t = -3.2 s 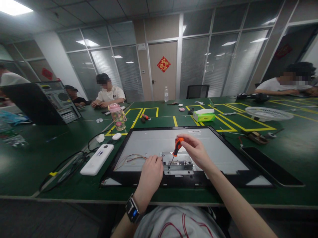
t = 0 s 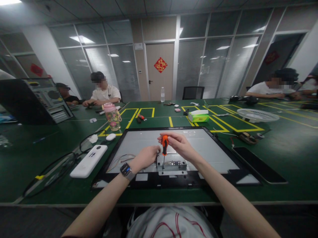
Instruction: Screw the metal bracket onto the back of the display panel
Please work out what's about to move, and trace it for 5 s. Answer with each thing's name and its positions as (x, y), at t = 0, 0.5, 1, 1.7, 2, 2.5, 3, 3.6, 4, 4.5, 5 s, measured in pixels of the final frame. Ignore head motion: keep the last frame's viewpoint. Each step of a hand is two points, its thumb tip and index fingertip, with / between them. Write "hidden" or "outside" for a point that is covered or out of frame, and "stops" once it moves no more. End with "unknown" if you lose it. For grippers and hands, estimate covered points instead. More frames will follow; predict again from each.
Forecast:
orange and black screwdriver: (164, 149) (165, 150) (166, 149) (171, 151) (168, 150) stops

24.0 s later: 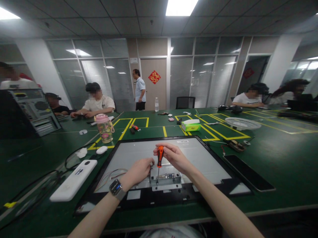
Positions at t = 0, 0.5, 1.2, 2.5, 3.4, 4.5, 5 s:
right hand: (155, 154)/(148, 152) (153, 157)/(149, 154) (155, 155)/(151, 154) (153, 156)/(148, 152) (154, 155)/(149, 154) (155, 157)/(152, 157) (154, 156)/(147, 152)

